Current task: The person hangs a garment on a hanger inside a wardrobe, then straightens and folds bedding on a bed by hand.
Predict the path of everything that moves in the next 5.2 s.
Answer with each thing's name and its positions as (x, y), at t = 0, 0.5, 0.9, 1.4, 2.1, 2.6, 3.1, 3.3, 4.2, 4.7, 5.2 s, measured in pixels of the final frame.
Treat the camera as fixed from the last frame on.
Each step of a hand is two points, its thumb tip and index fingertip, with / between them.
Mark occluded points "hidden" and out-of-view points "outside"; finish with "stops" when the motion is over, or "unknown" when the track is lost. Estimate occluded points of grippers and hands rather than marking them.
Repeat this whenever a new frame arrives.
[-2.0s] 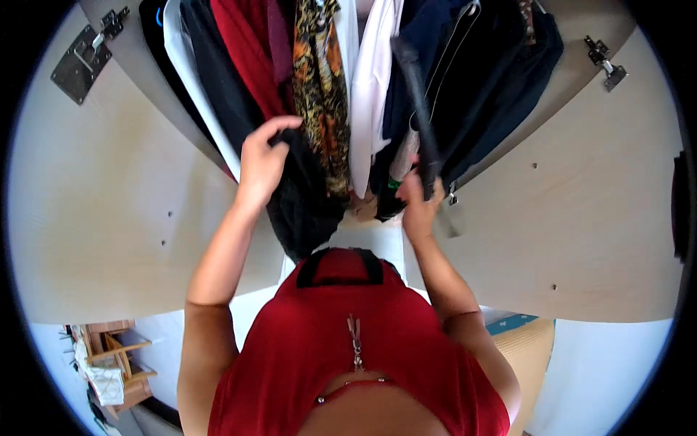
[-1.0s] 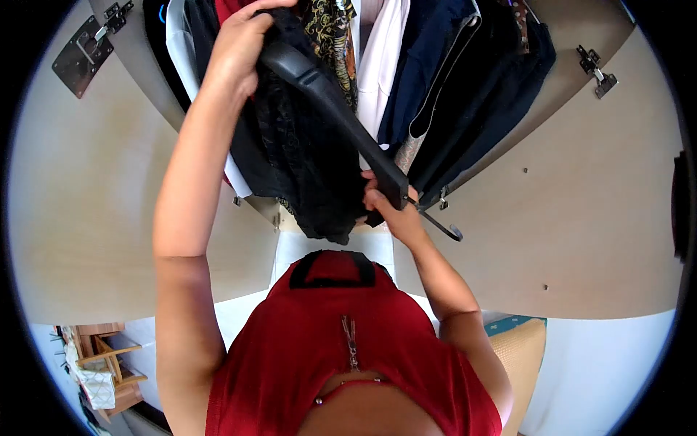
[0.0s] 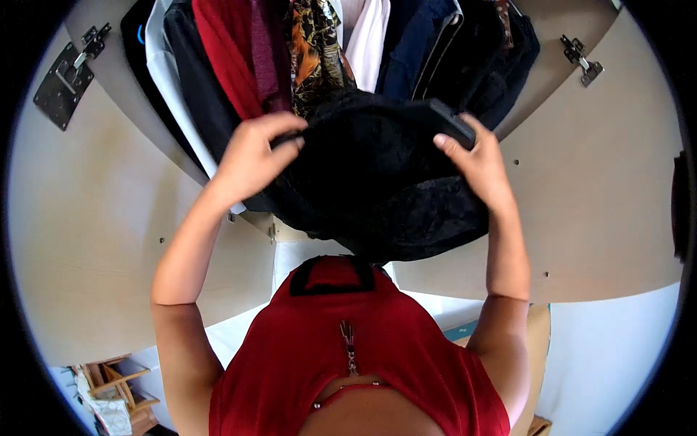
black plastic hanger: (449, 120) (462, 120) (506, 128) (497, 127) (475, 67) (464, 47) (482, 58) (430, 19) outside hidden hidden
black garment: (381, 180) (409, 185) (410, 176) (429, 198) (412, 168) (397, 142) (413, 157) (402, 162) (385, 73) (379, 117) (369, 142)
pale pink shirt: (368, 44) (368, 44) (368, 44) (368, 44) (336, 39) (334, 52) (347, 60) (351, 66) (347, 61) (343, 123) (343, 123)
left hand: (293, 145)/(302, 125) (324, 128)/(327, 99) (367, 127)/(367, 104) (398, 103)/(417, 89) (345, 11)/(326, 9) (361, 45)/(346, 32) (380, 70)/(370, 42) (391, 63)/(381, 37) (346, 89)/(353, 85) (319, 145)/(334, 149) (290, 220)/(299, 222)
right hand: (436, 140)/(446, 129) (453, 147)/(463, 121) (526, 178)/(531, 130) (551, 221)/(552, 201) (513, 163)/(515, 155) (482, 142)/(498, 136) (478, 160)/(498, 157) (448, 135)/(474, 131) outside (378, 0)/outside (370, 144)/(381, 140)

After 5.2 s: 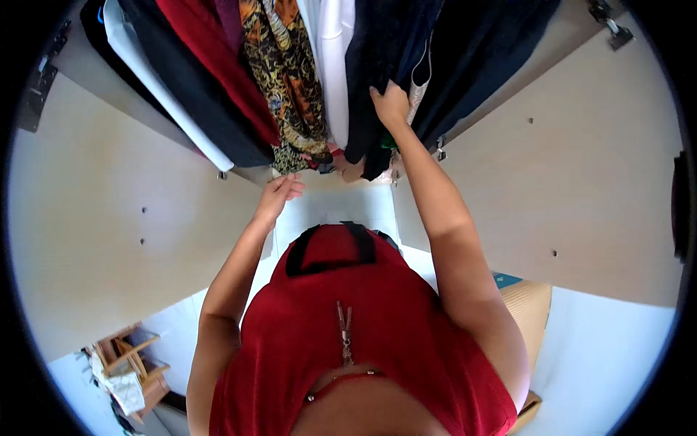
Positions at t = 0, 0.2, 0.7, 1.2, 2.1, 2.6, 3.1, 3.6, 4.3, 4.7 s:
black garment: (368, 87) (369, 98) (390, 62) (390, 62) (390, 62) hidden hidden hidden hidden hidden
light wood wardrobe door: (120, 218) (120, 218) (120, 218) (161, 213) (189, 205) (185, 192) (197, 212) (202, 187) hidden hidden
light wood wardrobe door: (566, 191) (566, 191) (566, 191) (465, 204) (387, 221) (341, 230) hidden hidden hidden hidden
light blue bed sheet: hidden hidden (335, 433) (335, 433) (335, 433) (335, 433) (335, 433) outside outside outside
left hand: (290, 176)/(299, 177) (264, 214)/(270, 214) (208, 292)/(194, 304) (202, 282)/(192, 284) (236, 295)/(222, 295) (340, 385)/(341, 390) (361, 409)/(359, 419) (367, 404)/(368, 405) (323, 418)/(330, 417) (299, 434)/(305, 433)
right hand: (371, 89)/(383, 85) (376, 128)/(382, 125) (420, 234)/(423, 237) (385, 244)/(388, 244) (359, 244)/(359, 240) (327, 245)/(326, 239) (251, 334)/(240, 339) (222, 290)/(210, 287) (274, 308)/(267, 298) (236, 330)/(236, 326)

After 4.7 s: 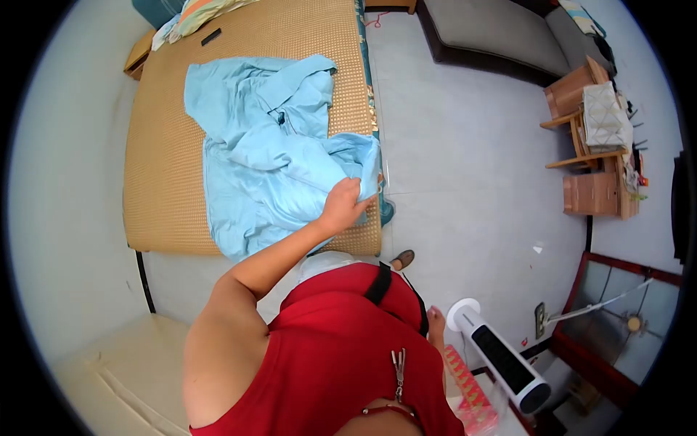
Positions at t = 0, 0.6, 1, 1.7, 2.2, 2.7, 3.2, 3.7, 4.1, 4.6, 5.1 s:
light blue bed sheet: (278, 153) (387, 206) (388, 126) (347, 4) outside outside outside (256, 61) (277, 121) (274, 102) (255, 64)
left hand: (372, 198)/(361, 193) (388, 204)/(380, 196) (436, 171)/(429, 160) (398, 28)/(389, 25) (377, 71)/(333, 65) (255, 43)/(249, 47) (221, 35)/(194, 55) (217, 95)/(216, 107) (205, 173)/(209, 198) (323, 265)/(327, 283) (262, 230)/(267, 250)
right hand: (431, 309)/(432, 304) (485, 261)/(486, 250) (460, 180)/(454, 145) (389, 104)/(368, 92) outside outside outside (260, 27)/(261, 36) (322, 44)/(319, 45) (314, 63)/(309, 69) (247, 39)/(246, 46)

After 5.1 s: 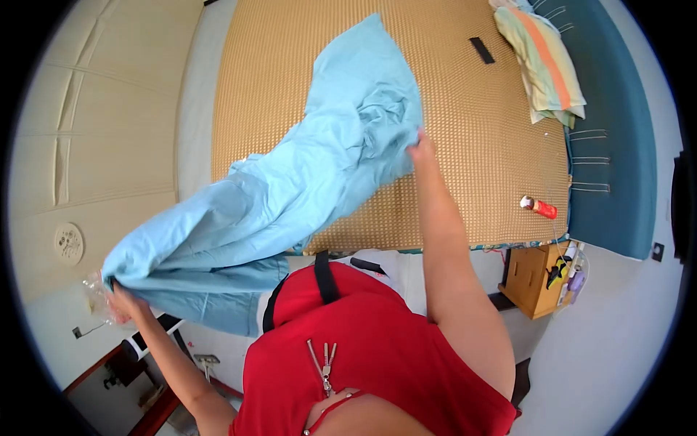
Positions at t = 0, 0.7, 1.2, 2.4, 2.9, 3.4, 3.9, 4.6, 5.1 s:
light blue bed sheet: (305, 180) (340, 125) (338, 141) (271, 192) (241, 209) (219, 190) (256, 199) (199, 220) (226, 233)
left hand: (112, 274)/(113, 268) (63, 151)/(65, 151) (348, 220)/(351, 180) (406, 272)/(420, 260) (413, 303)/(410, 259) (343, 166)/(352, 153) (298, 241)/(300, 229) (288, 268)/(278, 252) (223, 177)/(219, 165)

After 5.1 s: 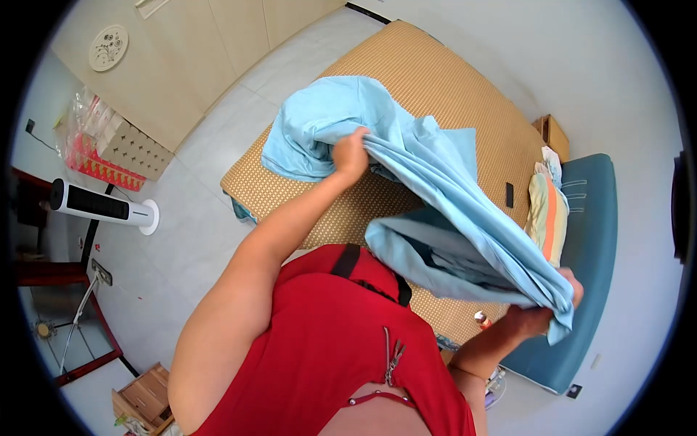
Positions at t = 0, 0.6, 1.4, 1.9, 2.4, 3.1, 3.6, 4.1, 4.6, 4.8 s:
light blue bed sheet: (414, 174) (416, 192) (399, 193) (392, 163) (391, 172) (405, 188) (420, 195) (421, 190) stops
left hand: (361, 142)/(367, 133) (359, 210)/(367, 191) (245, 129)/(249, 134) (326, 132)/(330, 135) (401, 245)/(396, 248) (373, 243)/(371, 223) (362, 138)/(373, 141) (360, 138)/(381, 140) (358, 140)/(380, 141) (362, 143)/(370, 146)
right hand: (564, 297)/(557, 278) (603, 342)/(611, 325) (605, 322)/(609, 307) (534, 270)/(536, 261) (395, 250)/(393, 242) (354, 254)/(358, 250) (404, 248)/(396, 242) (408, 215)/(416, 193) (407, 215)/(402, 203) (441, 207)/(439, 195)

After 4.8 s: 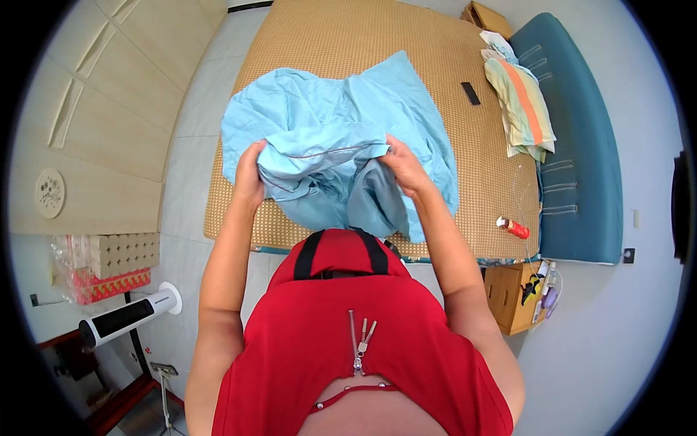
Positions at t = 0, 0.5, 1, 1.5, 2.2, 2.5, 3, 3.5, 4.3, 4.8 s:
light blue bed sheet: (343, 147) (343, 140) (372, 140) (370, 147) (371, 197) (367, 188) (364, 165) (305, 168) (374, 214) (385, 208)
left hand: (261, 141)/(273, 137) (353, 159)/(353, 152) (381, 186)/(387, 184) (393, 204)/(402, 195) (326, 241)/(329, 239) (363, 243)/(365, 239) (277, 144)/(276, 130) (197, 175)/(206, 167) (362, 205)/(368, 189) (373, 198)/(382, 195)
right hand: (373, 153)/(365, 142) (361, 149)/(360, 146) (402, 178)/(399, 174) (426, 226)/(433, 227) (468, 383)/(477, 380) (455, 371)/(456, 368) (534, 100)/(530, 100) (383, 262)/(377, 251) (458, 433)/(464, 429) outside/(483, 431)

